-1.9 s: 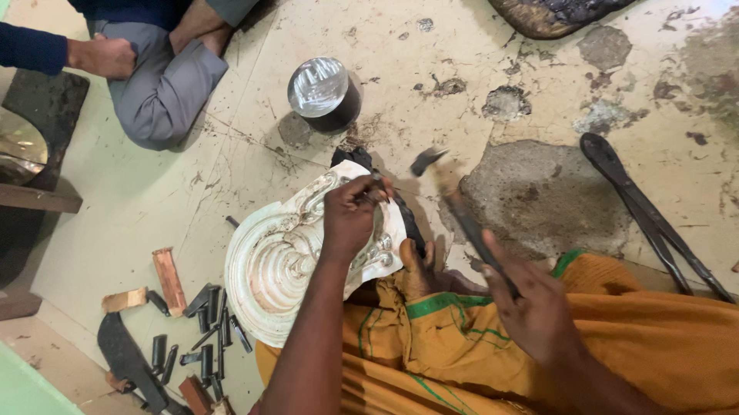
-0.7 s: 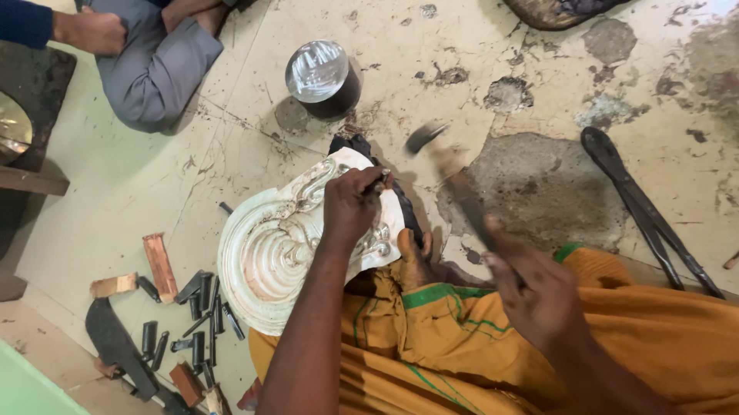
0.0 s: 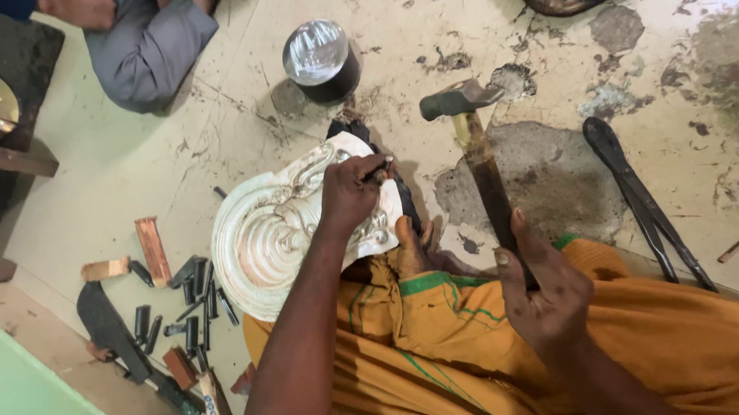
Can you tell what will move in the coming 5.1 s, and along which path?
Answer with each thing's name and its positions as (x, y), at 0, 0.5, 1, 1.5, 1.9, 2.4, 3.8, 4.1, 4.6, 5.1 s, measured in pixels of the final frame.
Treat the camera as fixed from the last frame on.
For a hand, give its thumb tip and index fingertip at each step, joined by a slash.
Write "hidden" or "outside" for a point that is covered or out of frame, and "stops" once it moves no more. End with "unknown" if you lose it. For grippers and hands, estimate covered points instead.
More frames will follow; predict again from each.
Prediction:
hammer with wooden handle: (491, 187) (479, 193) (456, 207) (444, 210) (452, 205) (470, 206) (471, 203) (469, 203) (459, 212) (518, 192)
left hand: (373, 179)/(378, 161) (385, 162)/(379, 155) (387, 168)/(386, 155) (379, 176)/(382, 169) (384, 175)/(384, 165) (388, 178)/(383, 170) (382, 177)/(385, 169) (382, 173)/(390, 158) (386, 182)/(390, 173) (384, 185)/(390, 177)
right hand: (507, 248)/(520, 212) (489, 253)/(497, 207) (480, 256)/(482, 214) (472, 263)/(470, 218) (475, 258)/(474, 218) (479, 256)/(483, 211) (486, 248)/(503, 201) (482, 251)/(480, 209) (499, 252)/(509, 208) (514, 248)/(533, 204)

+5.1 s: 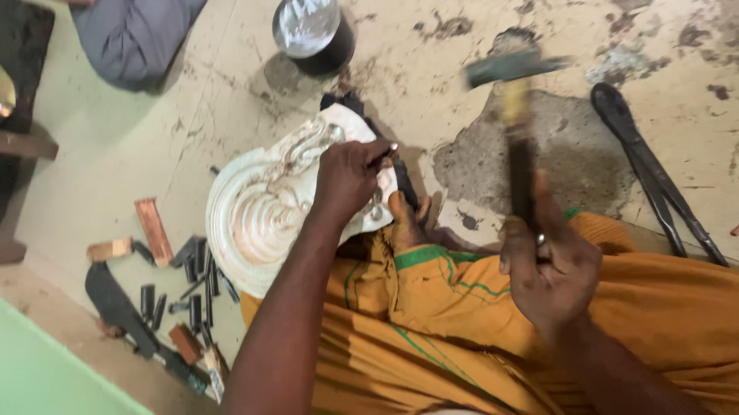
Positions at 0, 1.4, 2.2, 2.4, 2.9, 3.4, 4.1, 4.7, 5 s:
hammer with wooden handle: (521, 167) (480, 209) (525, 180) (501, 177) (457, 202) (473, 187) (495, 204) (471, 221) (462, 224)
small steel punch: (385, 153) (376, 155) (381, 154) (380, 152) (359, 153) (381, 153) (368, 121) (394, 163) (390, 168)
left hand: (381, 163)/(387, 154) (372, 156)/(384, 142) (377, 154)/(385, 142) (382, 149)/(385, 146) (374, 147)/(371, 138) (376, 155)/(383, 137) (378, 138)/(376, 129) (391, 168)/(402, 156) (384, 170)/(402, 157)
right hand: (517, 225)/(537, 179) (480, 252)/(495, 204) (512, 230)/(535, 188) (493, 230)/(500, 188) (479, 253)/(479, 211) (485, 229)/(482, 192) (492, 251)/(510, 201) (475, 265)/(486, 223) (470, 264)/(467, 232)

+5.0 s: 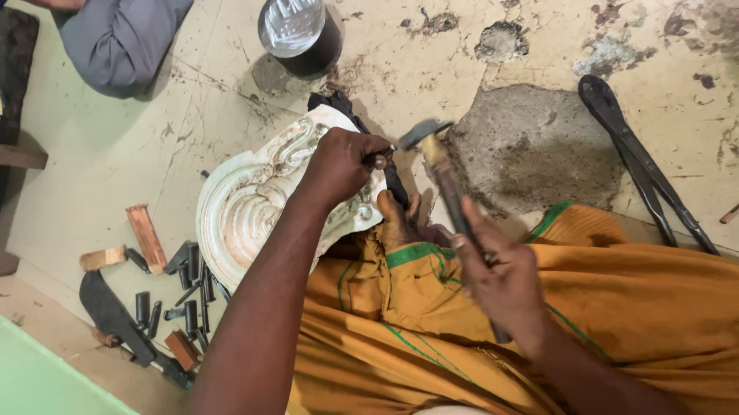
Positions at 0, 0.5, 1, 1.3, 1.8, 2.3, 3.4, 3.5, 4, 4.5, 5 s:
hammer with wooden handle: (456, 209) (461, 209) (518, 185) (499, 198) (521, 191) (491, 192) (451, 200) (450, 202) (446, 199) (529, 152) (511, 147)
small steel punch: (381, 153) (383, 151) (386, 151) (389, 151) (386, 153) (385, 150) (352, 129) (366, 135) (377, 143) (383, 138) (379, 136)
left hand: (374, 155)/(393, 141) (364, 162)/(389, 143) (371, 162)/(389, 150) (370, 166)/(390, 148) (370, 165)/(389, 148) (374, 157)/(389, 143) (371, 131)/(369, 122) (374, 136)/(373, 124) (367, 148)/(384, 134) (366, 150)/(383, 137) (383, 139)/(386, 130)
right hand: (465, 250)/(461, 216) (487, 244)/(464, 214) (497, 235)/(520, 191) (489, 241)/(499, 206) (500, 248)/(528, 206) (483, 253)/(496, 227) (456, 253)/(465, 202) (462, 246)/(466, 199) (463, 235)/(464, 202) (510, 220)/(538, 178) (507, 222)/(525, 178)

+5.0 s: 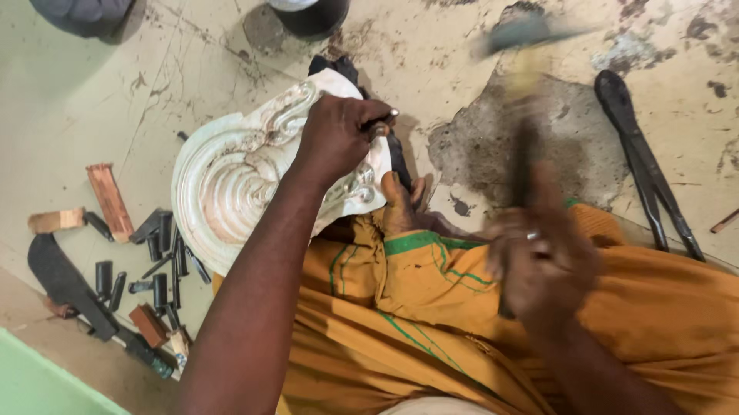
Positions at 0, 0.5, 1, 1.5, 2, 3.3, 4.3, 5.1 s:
hammer with wooden handle: (524, 144) (451, 195) (451, 196) (574, 141) (479, 183) (459, 161) (476, 139) (443, 165)
small steel punch: (383, 119) (382, 130) (382, 126) (376, 114) (354, 108) (368, 103) (372, 100) (373, 109)
left hand: (387, 123)/(390, 113) (371, 132)/(393, 120) (368, 138)/(391, 127) (386, 124)/(384, 111) (364, 99)/(372, 79) (377, 107)/(376, 95) (384, 103)/(382, 90) (376, 107)/(383, 101)
right hand: (511, 219)/(535, 177) (468, 238)/(471, 202) (457, 239)/(466, 199) (536, 215)/(576, 171) (479, 226)/(492, 181) (459, 211)/(463, 171) (473, 193)/(485, 153) (458, 208)/(459, 166)

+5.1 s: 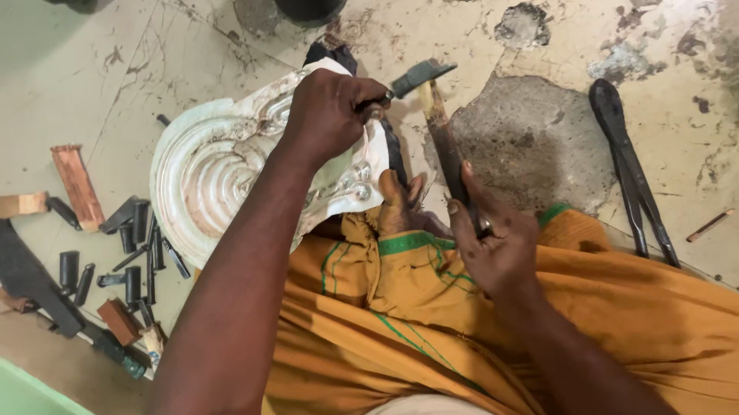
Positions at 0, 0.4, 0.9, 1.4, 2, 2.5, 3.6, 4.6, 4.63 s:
hammer with wooden handle: (450, 165) (536, 123) (590, 155) (522, 132) (504, 129) (363, 42) (316, 33) (327, 28) (324, 27)
small steel punch: (378, 100) (385, 89) (388, 89) (387, 98) (360, 95) hidden hidden hidden hidden
embossed silver deity face plate: (264, 161) (264, 161) (264, 161) (264, 161) (264, 161) (240, 177) (234, 188) (240, 181) (240, 184)
left hand: (380, 99)/(389, 92) (382, 91)/(397, 82) (387, 93)/(392, 86) (395, 100)/(394, 89) (370, 96)/(381, 84) (320, 229)/(311, 205) (327, 225)/(321, 197) (256, 162)/(264, 152) (243, 156)/(250, 146)
right hand: (462, 209)/(469, 167) (523, 189)/(547, 141) (519, 193)/(544, 145) (508, 188)/(524, 142) (501, 186)/(516, 145) (346, 76)/(352, 55) (309, 67)/(322, 60) (313, 61)/(334, 56) (314, 61)/(335, 55)

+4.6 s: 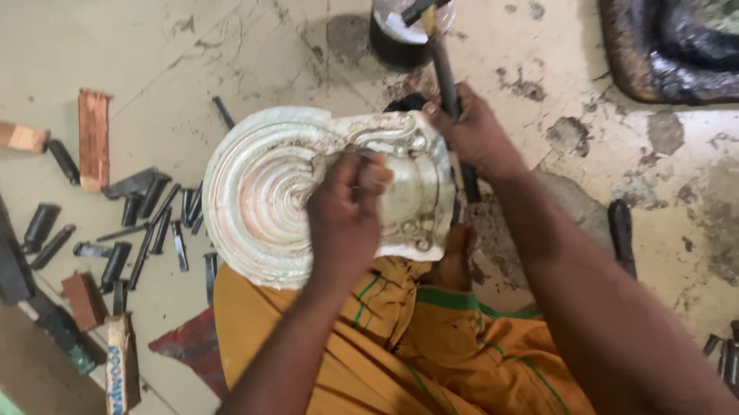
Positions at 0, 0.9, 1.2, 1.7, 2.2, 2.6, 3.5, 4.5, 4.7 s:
hammer with wooden handle: (447, 90) (542, 250) (543, 228) (530, 211) (622, 199) (539, 203) (521, 205) (657, 219) (549, 204)
small steel punch: hidden (478, 129) (475, 134) (470, 136) (474, 131) (470, 134) (471, 137) (475, 140) (468, 143)
embossed silver deity face plate: (327, 195) (360, 181) stops
left hand: (377, 176)/(383, 169) (475, 142)/(485, 127) (472, 138)/(479, 133) (460, 129)/(474, 127) (453, 133)/(465, 133) (463, 130)/(473, 123) (469, 132)/(473, 135) (458, 136)/(466, 144) (456, 136)/(472, 140)
right hand: (427, 112)/(442, 113) (534, 271)/(539, 239) (542, 261)/(557, 226) (555, 236)/(553, 226) (567, 239)/(585, 206) (547, 240)/(563, 203) (523, 239)/(539, 205) (603, 237)/(623, 206) (548, 234)/(551, 220)

